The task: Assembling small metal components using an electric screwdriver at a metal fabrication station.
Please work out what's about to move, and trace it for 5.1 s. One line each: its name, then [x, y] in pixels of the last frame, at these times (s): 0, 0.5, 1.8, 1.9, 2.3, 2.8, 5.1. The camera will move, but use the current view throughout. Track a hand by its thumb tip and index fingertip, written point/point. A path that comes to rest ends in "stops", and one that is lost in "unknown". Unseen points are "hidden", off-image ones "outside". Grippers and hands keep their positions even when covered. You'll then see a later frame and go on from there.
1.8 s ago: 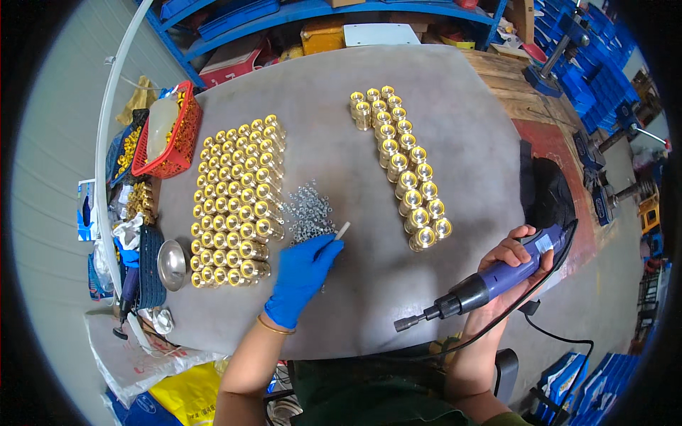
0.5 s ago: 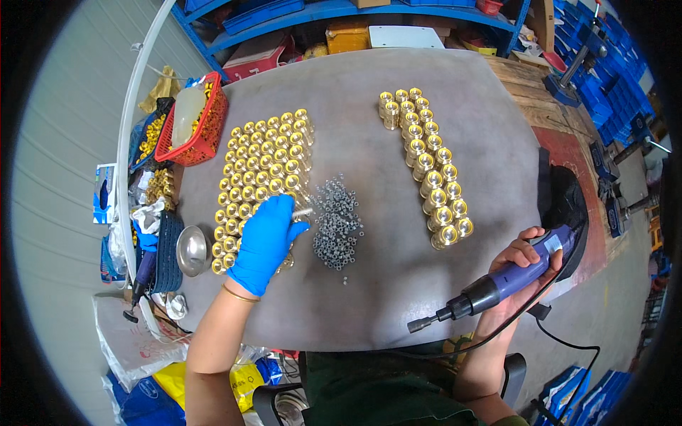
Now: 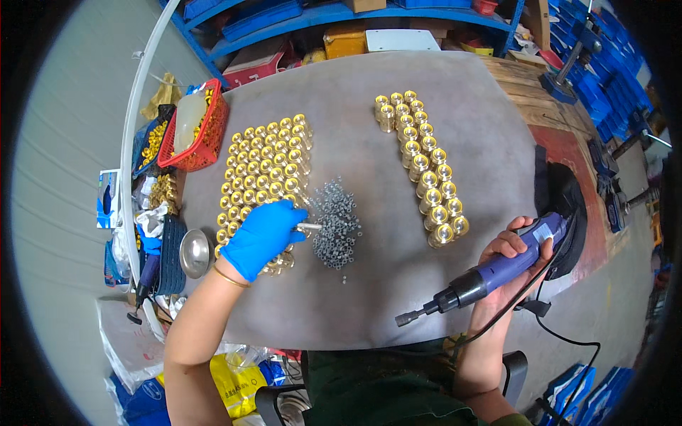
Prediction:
purple electric screwdriver: [492, 274] [499, 275] [539, 257] [529, 265] [520, 262] [506, 269] [495, 266]
small metal T-handle tool: [308, 226] [311, 300] [346, 163] [372, 131] [390, 115] [354, 205] [364, 230]
brass cylindrical fitting: hidden [361, 313] [385, 180] [377, 146] [391, 135] [392, 128] [392, 128]
left hand: [303, 238]/[305, 215] [345, 311]/[347, 299] [372, 179]/[348, 141] [381, 149]/[351, 105] [391, 120]/[384, 95] [355, 208]/[355, 197] [356, 239]/[353, 230]
right hand: [551, 243]/[534, 220] [568, 247]/[551, 218] [592, 250]/[585, 217] [588, 257]/[582, 222] [576, 251]/[566, 220] [566, 251]/[555, 219] [548, 239]/[532, 221]

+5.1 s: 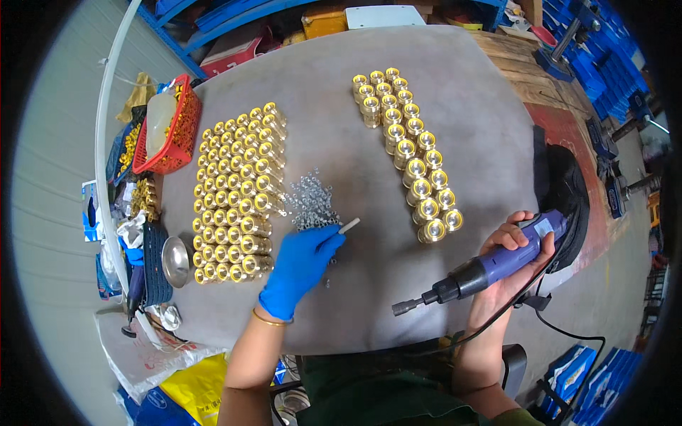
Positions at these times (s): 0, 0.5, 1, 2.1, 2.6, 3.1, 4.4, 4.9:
purple electric screwdriver: [493, 266] [492, 268] [490, 266] [502, 269] [501, 263] [533, 259] [511, 272] [496, 257]
small metal T-handle tool: [346, 227] [254, 191] [267, 189] [303, 289] [313, 284] [311, 171] [325, 182] [365, 273]
brass cylindrical fitting: [267, 203] hidden hidden [364, 302] [373, 293] [368, 184] [376, 125] [376, 125]
left hand: [339, 238]/[335, 228] [262, 198]/[256, 199] [274, 207]/[261, 193] [337, 299]/[345, 286] [343, 285]/[351, 284] [352, 189]/[322, 149] [329, 194]/[325, 187] [375, 284]/[390, 276]
right hand: [553, 236]/[534, 216] [550, 238]/[530, 215] [547, 237]/[527, 216] [575, 246]/[558, 217] [570, 240]/[554, 214] [595, 249]/[588, 213] [575, 250]/[562, 219] [557, 235]/[540, 215]

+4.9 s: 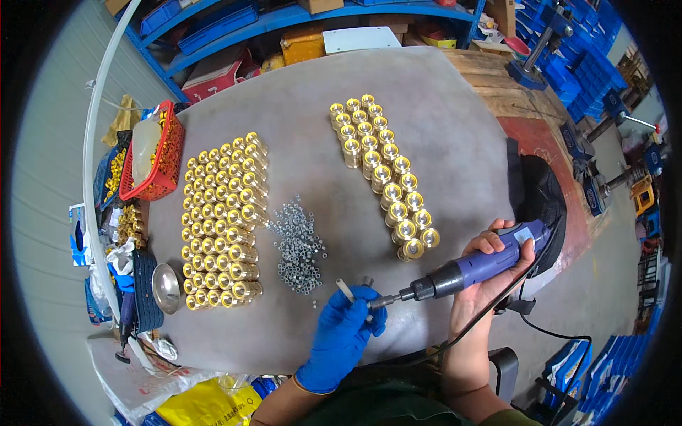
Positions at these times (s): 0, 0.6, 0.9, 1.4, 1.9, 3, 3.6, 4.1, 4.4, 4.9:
purple electric screwdriver: [473, 268] [474, 263] [474, 265] [470, 264] [470, 263] [475, 268] [481, 271] [480, 264] [506, 269] [494, 273]
small metal T-handle tool: [348, 293] [340, 240] [305, 200] [310, 205] [240, 198] [281, 302] [298, 305] [304, 294] [339, 174] [345, 147]
brass cylindrical fitting: [253, 214] [253, 214] [253, 214] [253, 214] hidden [338, 312] [358, 309] [364, 296] [347, 183] [355, 169]
left hand: [359, 303]/[372, 294] [340, 253]/[343, 248] [304, 213]/[300, 207] [305, 209]/[303, 205] [246, 204]/[239, 207] [312, 310]/[321, 298] [332, 305]/[340, 299] [335, 288]/[337, 280] [349, 190]/[311, 139] [350, 163]/[349, 146]
right hand: [531, 241]/[513, 225] [522, 239]/[505, 225] [524, 241]/[507, 225] [521, 238]/[503, 223] [520, 234]/[502, 219] [540, 237]/[520, 218] [546, 243]/[529, 222] [542, 240]/[527, 216] [567, 250]/[555, 221] [553, 248]/[539, 224]

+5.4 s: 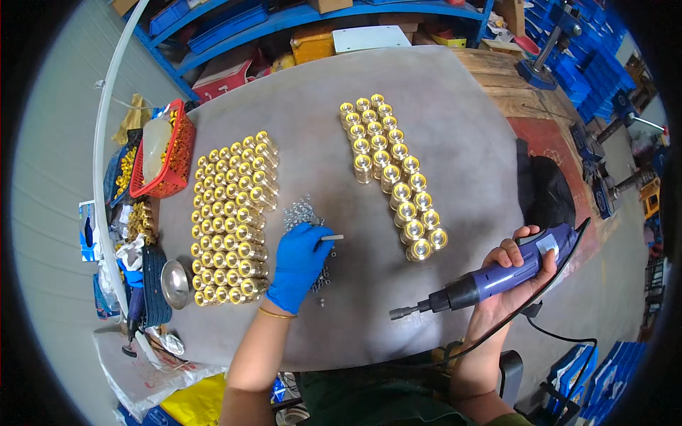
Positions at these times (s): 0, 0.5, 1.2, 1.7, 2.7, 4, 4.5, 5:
purple electric screwdriver: [492, 280] [481, 272] [474, 268] [482, 271] [476, 271] [476, 271] [484, 278] [485, 276]
small metal T-handle tool: [330, 237] [353, 294] [362, 286] [321, 219] [307, 212] [267, 197] [305, 302] [313, 298]
brass cylindrical fitting: [262, 197] [262, 197] [262, 197] [262, 197] [262, 197] [270, 209] [359, 311] [367, 304]
left hand: [329, 242]/[329, 233] [365, 305]/[374, 292] [367, 300]/[386, 288] [320, 234]/[322, 224] [305, 218]/[300, 214] [283, 219]/[280, 202] [337, 307]/[347, 301] [342, 298]/[351, 296]
right hand: [552, 252]/[537, 228] [541, 247]/[523, 230] [528, 243]/[510, 227] [534, 246]/[517, 229] [527, 243]/[509, 230] [529, 240]/[511, 226] [550, 250]/[532, 230] [548, 249]/[532, 230]

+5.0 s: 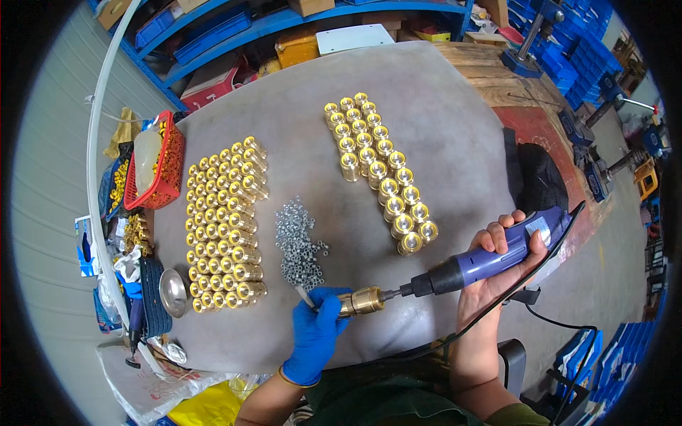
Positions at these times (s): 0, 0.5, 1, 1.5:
purple electric screwdriver: [476, 265] [509, 254] [499, 265] [480, 272]
small metal T-handle tool: [306, 298] [293, 233] [356, 163] [325, 243]
brass cylindrical fitting: [360, 301] [349, 245] [355, 177] [356, 181]
left hand: [334, 296]/[344, 294] [334, 244]/[311, 214] [356, 175]/[350, 145] [330, 248]/[324, 241]
right hand: [540, 234]/[521, 215] [566, 237]/[551, 212] [558, 241]/[543, 217] [543, 240]/[526, 218]

